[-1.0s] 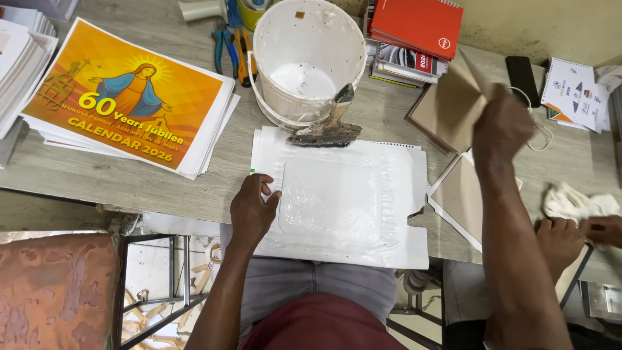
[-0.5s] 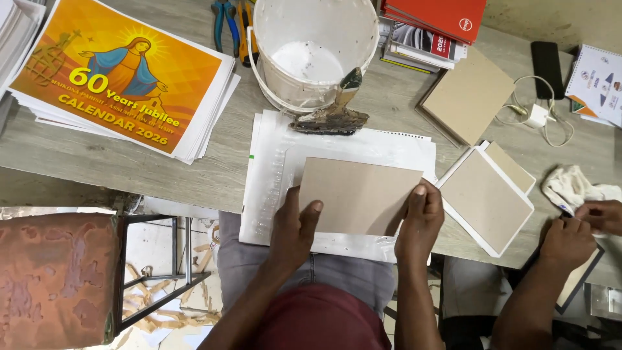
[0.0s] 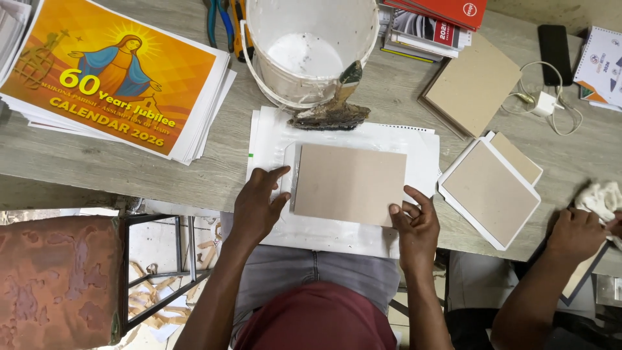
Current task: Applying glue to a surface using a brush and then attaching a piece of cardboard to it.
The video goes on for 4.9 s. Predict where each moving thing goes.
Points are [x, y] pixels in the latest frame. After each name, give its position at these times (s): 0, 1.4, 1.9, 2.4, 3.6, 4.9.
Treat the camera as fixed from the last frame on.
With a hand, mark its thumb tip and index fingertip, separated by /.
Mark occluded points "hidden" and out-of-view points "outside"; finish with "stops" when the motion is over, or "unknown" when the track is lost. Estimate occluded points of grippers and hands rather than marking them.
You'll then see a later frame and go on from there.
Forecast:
brown rectangular cardboard piece: [350, 185] [337, 185] stops
right hand: [399, 208]/[412, 191] [382, 209]/[385, 191] stops

